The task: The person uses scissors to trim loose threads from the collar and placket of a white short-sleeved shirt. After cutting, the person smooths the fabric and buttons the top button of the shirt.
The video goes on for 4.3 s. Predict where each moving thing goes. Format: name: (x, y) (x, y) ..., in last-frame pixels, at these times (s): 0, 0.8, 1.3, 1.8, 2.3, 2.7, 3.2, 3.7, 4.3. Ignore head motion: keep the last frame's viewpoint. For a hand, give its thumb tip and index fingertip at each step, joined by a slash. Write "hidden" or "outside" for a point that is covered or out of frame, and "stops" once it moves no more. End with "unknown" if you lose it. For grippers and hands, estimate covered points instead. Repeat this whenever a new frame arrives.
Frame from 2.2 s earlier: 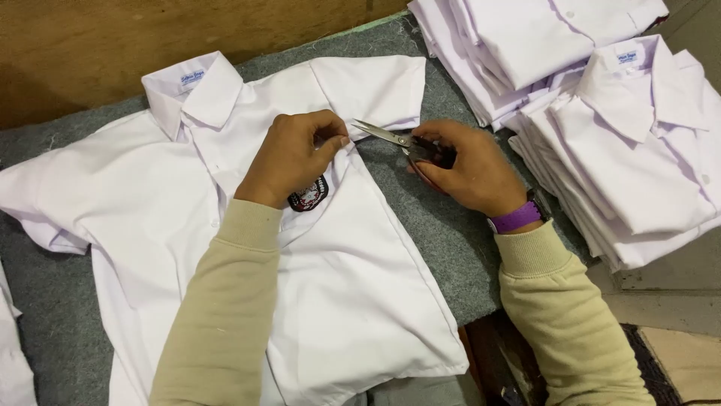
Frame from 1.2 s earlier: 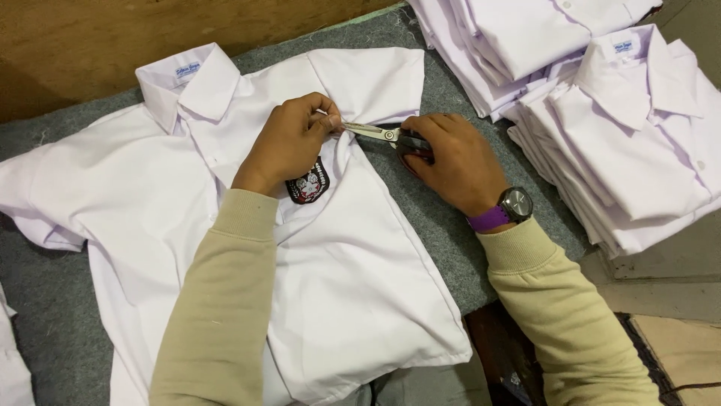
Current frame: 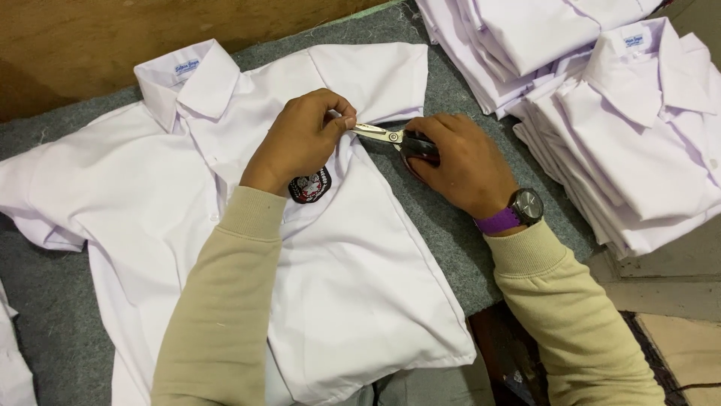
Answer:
white short-sleeved shirt with flag and crest patches: (234, 226) (234, 226) (233, 226) (233, 225) (233, 233) (233, 233) (233, 233) (228, 244) (239, 235)
scissors with dark red handles: (408, 140) (400, 137) (399, 138) (395, 139) (427, 107) (450, 86) (448, 94) (443, 104) (443, 104)
left hand: (342, 123)/(350, 127) (342, 113)/(346, 122) (344, 112)/(347, 121) (346, 111)/(350, 121) (491, 268)/(492, 268) outside/(540, 395) (187, 210)/(188, 173) (229, 231)/(219, 240) (223, 254)/(198, 277)
right hand: (415, 160)/(408, 128) (407, 157)/(401, 124) (406, 155)/(400, 124) (402, 155)/(397, 125) (424, 129)/(433, 97) (444, 105)/(461, 79) (442, 114)/(448, 100) (205, 102)/(184, 73) (192, 114)/(199, 96)

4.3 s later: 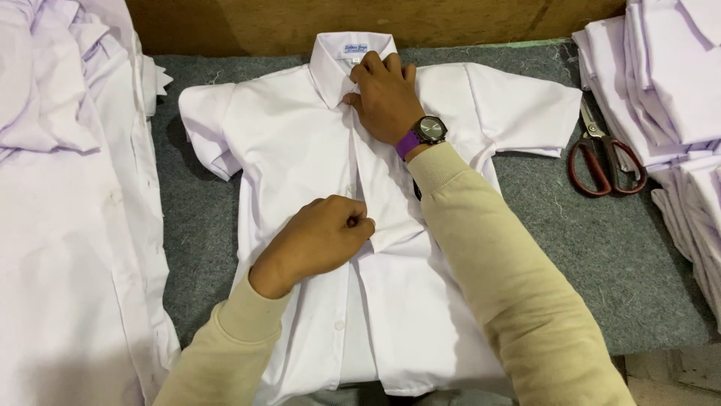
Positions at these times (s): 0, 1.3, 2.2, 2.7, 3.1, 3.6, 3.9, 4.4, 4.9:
white short-sleeved shirt with flag and crest patches: (363, 212) (373, 234) (403, 268) (403, 245) (401, 245) (394, 226) (386, 215) (385, 215) (381, 218)
left hand: (364, 225)/(341, 238) outside/(338, 377) (90, 366)/(139, 301) outside/(368, 369) (323, 343)/(334, 304) (443, 146)/(368, 93) (379, 166)/(376, 119) (385, 155)/(361, 122) (366, 144)/(365, 125)
right hand: (346, 94)/(356, 80) (489, 395)/(455, 356) outside (679, 363)/outside (551, 363)/(524, 320) (503, 80)/(532, 56) (543, 55)/(552, 50) (579, 91)/(587, 91) (581, 167)/(611, 145)

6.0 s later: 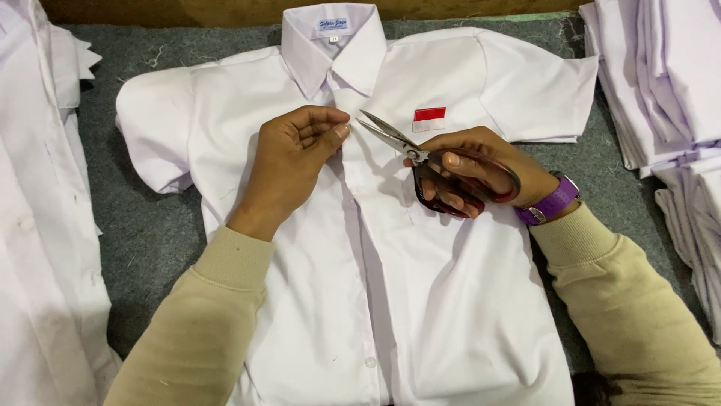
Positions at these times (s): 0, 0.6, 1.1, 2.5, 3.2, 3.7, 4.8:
left hand: (344, 129)/(348, 117) (344, 133)/(338, 106) (344, 133)/(337, 106) (347, 133)/(341, 107) stops
right hand: (441, 157)/(405, 160) (437, 159)/(404, 164) (439, 159)/(403, 166) (439, 160)/(400, 167) (440, 161)/(402, 174) stops

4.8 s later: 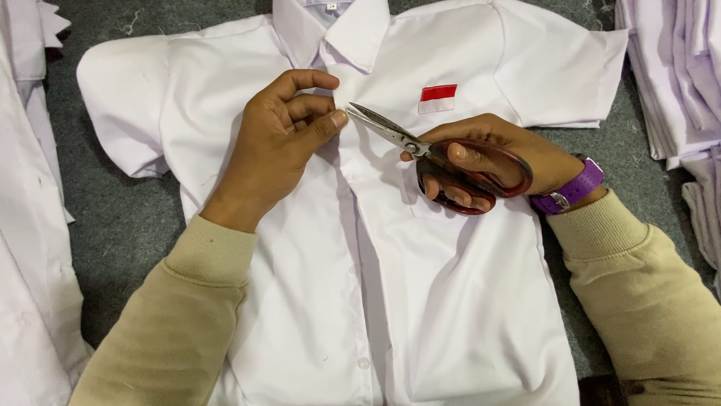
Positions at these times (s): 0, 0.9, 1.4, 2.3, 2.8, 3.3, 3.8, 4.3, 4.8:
scissors with dark red handles: (431, 157) (426, 156) (423, 157) (420, 158) (415, 163) (431, 136) (420, 143) (415, 143) (414, 144)
left hand: (344, 115)/(337, 88) (345, 115)/(330, 78) (345, 119)/(331, 77) (347, 121)/(333, 78) (345, 119)/(337, 87) (343, 115)/(333, 85) (354, 119)/(320, 61) (357, 121)/(322, 59) (360, 123)/(320, 57)
right hand: (446, 151)/(406, 163) (450, 131)/(396, 169) (447, 132)/(395, 170) (443, 142)/(393, 170) (435, 155)/(386, 173) (431, 164)/(425, 121) (425, 170)/(417, 121) (418, 170)/(411, 123) (418, 170)/(411, 125)

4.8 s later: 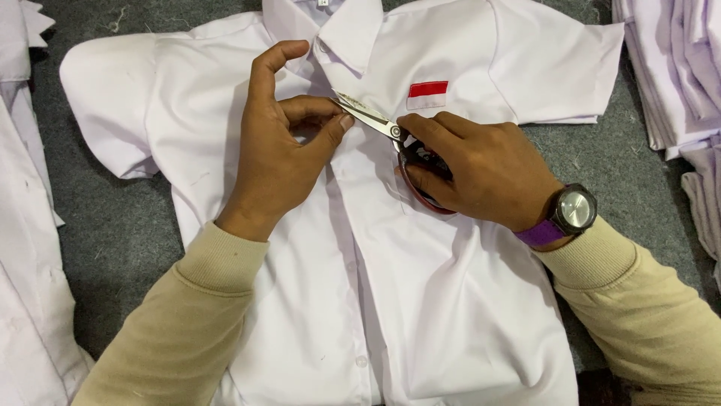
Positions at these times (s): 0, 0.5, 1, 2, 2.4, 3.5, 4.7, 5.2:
scissors with dark red handles: (408, 140) (407, 139) (408, 140) (609, 52) (424, 139) (424, 128) (404, 132) (447, 92)
left hand: (352, 120)/(309, 52) (351, 119)/(306, 52) (351, 120)/(307, 52) (343, 117)/(345, 108) (345, 115)/(345, 113) (341, 108)/(341, 109) (350, 112)/(352, 116) (107, 25)/outside
right hand: (413, 166)/(405, 120) (413, 167)/(407, 121) (411, 167)/(407, 121) (655, 53)/(591, 6) (420, 167)/(418, 116) (432, 136)/(421, 106) (404, 143)/(402, 112) (446, 115)/(453, 64)

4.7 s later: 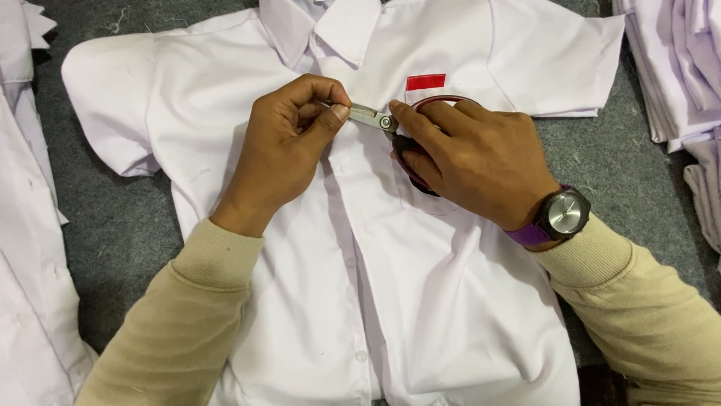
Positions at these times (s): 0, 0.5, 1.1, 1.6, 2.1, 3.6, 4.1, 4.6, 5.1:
scissors with dark red handles: (401, 127) (444, 87) (428, 123) (418, 128) (416, 128) (419, 132) (419, 130) (417, 128) (416, 125)
left hand: (347, 108)/(348, 112) (107, 26)/outside (352, 123)/(329, 66) (355, 119)/(319, 43) (353, 116)/(303, 27) (338, 110)/(333, 109) (326, 102)/(325, 96) (329, 102)/(309, 71) (327, 100)/(306, 67)
right hand: (401, 139)/(399, 108) (443, 110)/(449, 59) (434, 146)/(425, 102) (424, 150)/(414, 107) (421, 149)/(414, 108) (422, 156)/(417, 111) (424, 150)/(417, 109) (423, 146)/(417, 106) (418, 143)/(414, 103)

